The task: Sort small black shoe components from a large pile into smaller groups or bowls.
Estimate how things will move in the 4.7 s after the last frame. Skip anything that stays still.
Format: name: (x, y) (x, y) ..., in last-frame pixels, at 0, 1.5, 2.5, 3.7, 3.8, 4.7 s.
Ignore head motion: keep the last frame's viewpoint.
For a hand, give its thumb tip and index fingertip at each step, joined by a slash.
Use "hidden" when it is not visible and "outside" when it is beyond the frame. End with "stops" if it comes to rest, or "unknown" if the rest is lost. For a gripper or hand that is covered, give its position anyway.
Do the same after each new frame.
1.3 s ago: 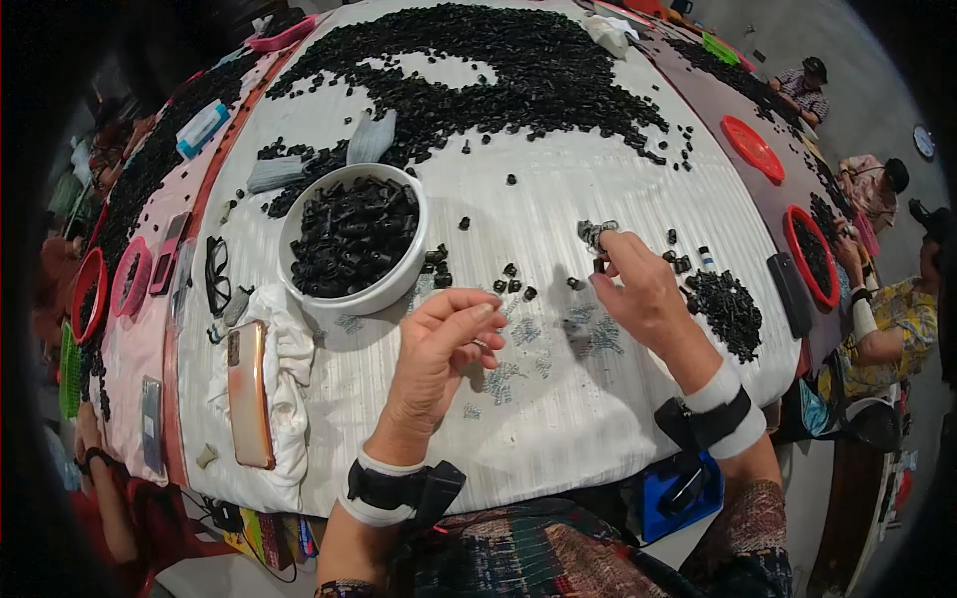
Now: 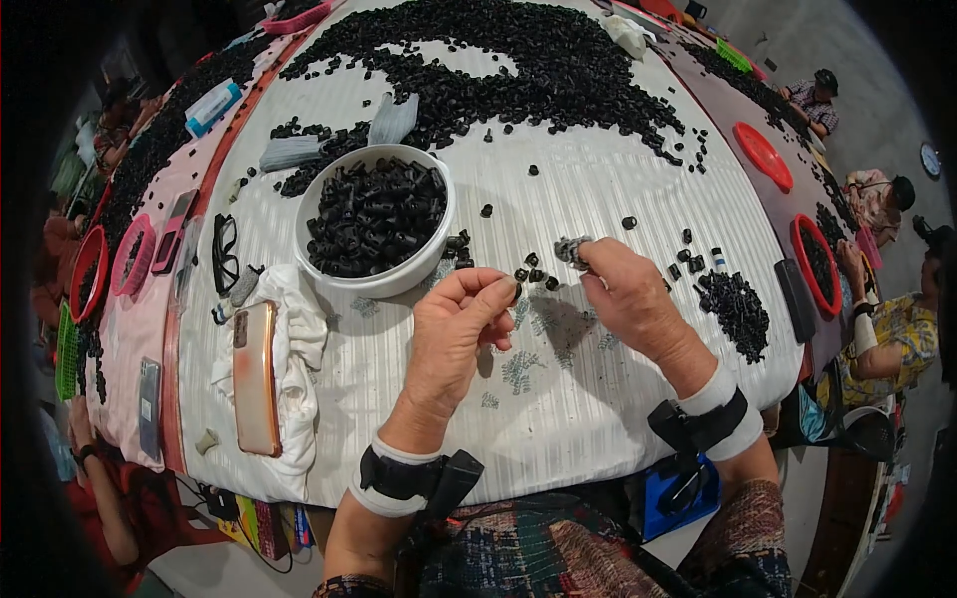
small black plastic cap: (516, 289) (531, 292) (534, 296) (545, 307) stops
left hand: (504, 284)/(505, 281) (527, 301)/(524, 289) (534, 306)/(529, 293) (543, 316)/(541, 304) stops
right hand: (597, 274)/(585, 258) (599, 280)/(592, 262) (603, 286)/(594, 256) (591, 285)/(592, 245) (589, 287)/(591, 246) (564, 305)/(564, 283)

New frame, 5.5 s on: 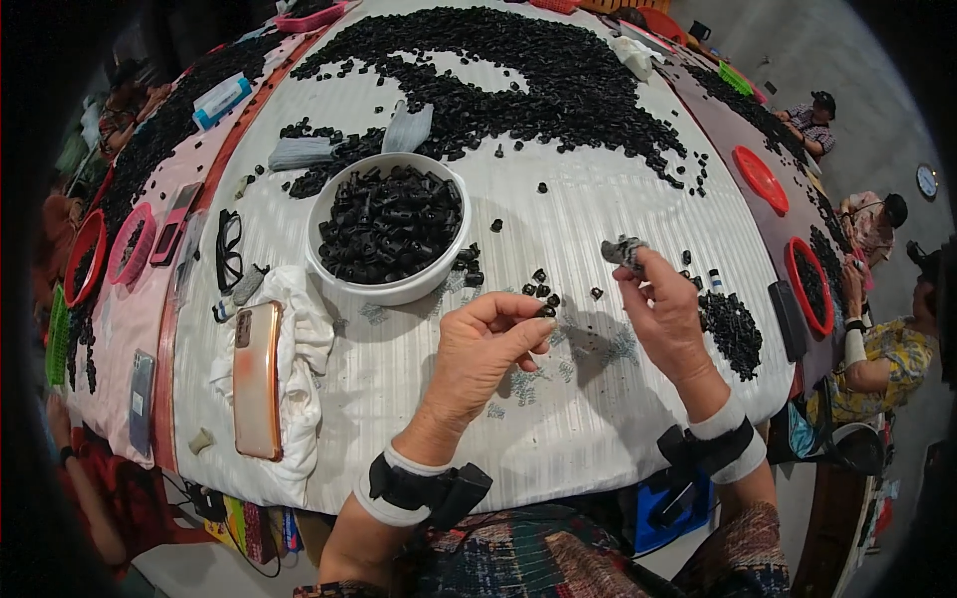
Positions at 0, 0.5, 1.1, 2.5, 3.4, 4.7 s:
right hand: (628, 281)/(625, 261) (612, 296)/(598, 279) (594, 303)/(592, 284) (569, 315)/(576, 304) (572, 330)/(568, 310) (553, 334)/(566, 318)

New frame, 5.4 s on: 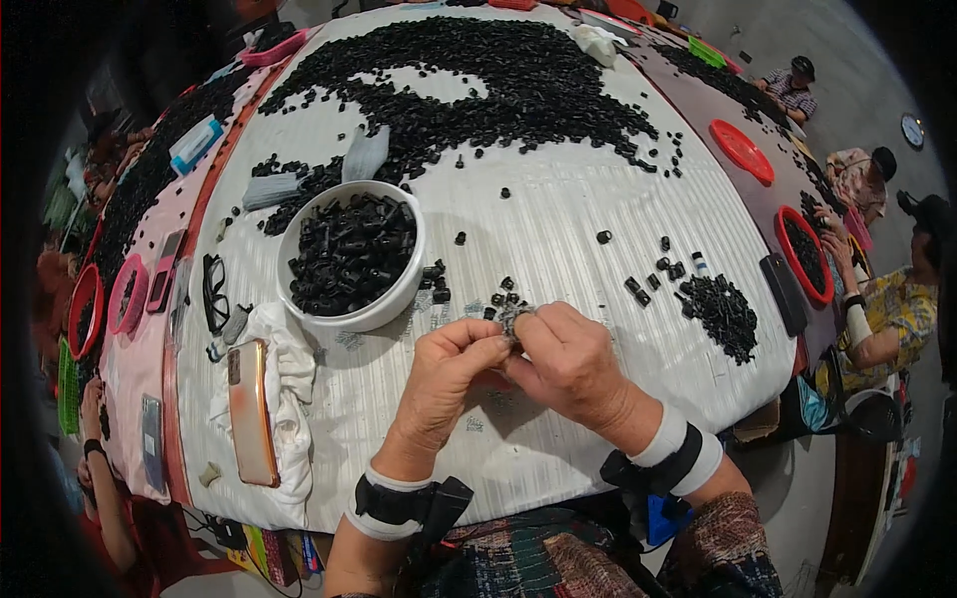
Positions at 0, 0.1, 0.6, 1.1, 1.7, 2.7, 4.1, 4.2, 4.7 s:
left hand: (500, 339)/(507, 337) (499, 341)/(507, 339) (516, 348)/(521, 343) (465, 309)/(479, 307) (444, 299)/(459, 305) (420, 333)/(427, 335) (415, 324)/(414, 320) (409, 324)/(406, 318) (416, 322)/(416, 320)
right hand: (518, 350)/(530, 342) (517, 352)/(530, 344) (535, 343)/(532, 320) (481, 265)/(474, 242) (455, 225)/(454, 206) (491, 337)/(473, 324) (504, 372)/(490, 361) (484, 391)/(466, 382) (487, 397)/(470, 389)

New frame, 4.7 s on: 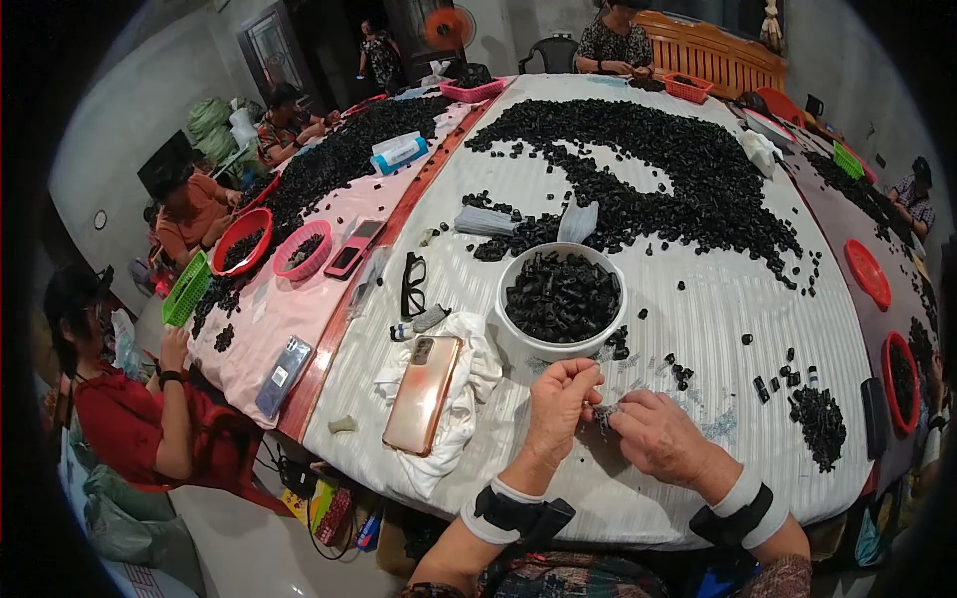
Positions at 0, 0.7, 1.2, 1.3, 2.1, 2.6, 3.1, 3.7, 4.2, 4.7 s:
left hand: (596, 366)/(593, 365) (597, 368)/(593, 366) (593, 365)/(590, 363) (594, 366)/(591, 364) (598, 368)/(596, 368) (615, 381)/(617, 379) (619, 382)/(619, 376) (628, 399)/(631, 386) (625, 392)/(629, 384) (631, 403)/(636, 389)
right hand: (628, 442)/(619, 430) (691, 410)/(693, 397) (721, 367)/(723, 352) (713, 366)/(714, 347) (643, 371)/(639, 350) (633, 397)/(635, 360) (755, 376)/(757, 356) (728, 388)/(724, 373) (678, 403)/(680, 383) (667, 407)/(663, 388)

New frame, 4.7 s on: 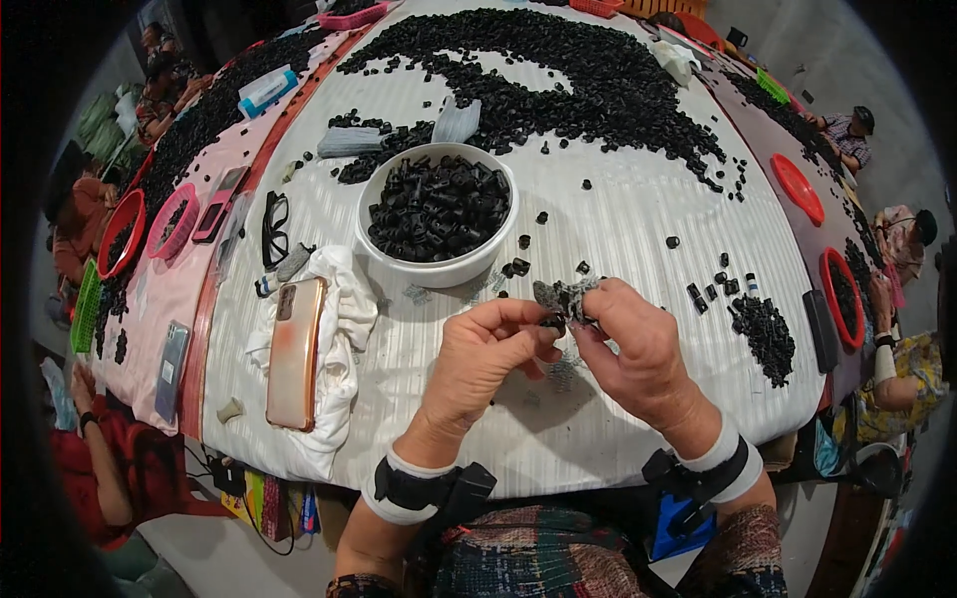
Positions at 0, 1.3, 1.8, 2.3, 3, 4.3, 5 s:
small black plastic cap: (552, 320) (551, 315) (530, 300) (529, 302) (544, 314) (549, 316) (539, 315)
left hand: (542, 329)/(546, 311) (544, 326)/(544, 311) (528, 312)/(526, 300) (530, 312)/(526, 303) (542, 323)/(540, 313) (545, 325)/(544, 319) (530, 323)/(539, 315)
right hand: (589, 330)/(581, 307) (585, 324)/(583, 306) (643, 252)/(644, 230) (594, 261)/(589, 245) (574, 305)/(579, 282) (573, 328)/(570, 309) (544, 347)/(555, 303)

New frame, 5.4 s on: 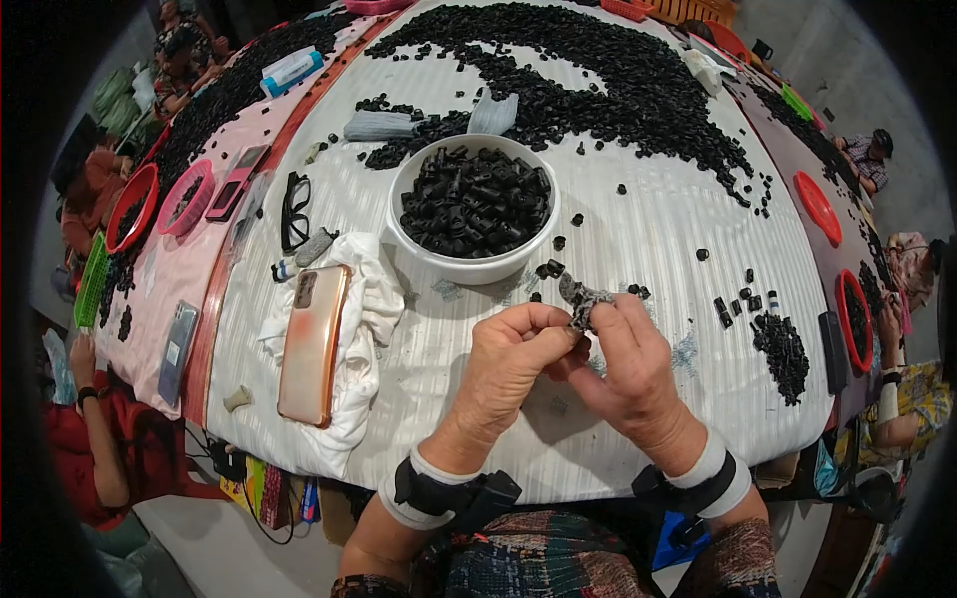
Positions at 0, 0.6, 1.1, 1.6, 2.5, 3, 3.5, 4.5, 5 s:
left hand: (567, 326)/(572, 323) (579, 335)/(582, 335) (570, 330)/(581, 334) (577, 338)/(585, 341) (446, 221)/(448, 221) (400, 170)/(409, 174) (464, 276)/(472, 274) (530, 348)/(532, 330) (535, 343)/(538, 331)
right hand: (572, 357)/(588, 314) (593, 349)/(605, 328) (589, 350)/(606, 338) (590, 360)/(611, 347) (630, 355)/(636, 342) (642, 318)/(648, 304) (564, 276)/(561, 259) (692, 290)/(693, 273) (658, 316)/(654, 303)

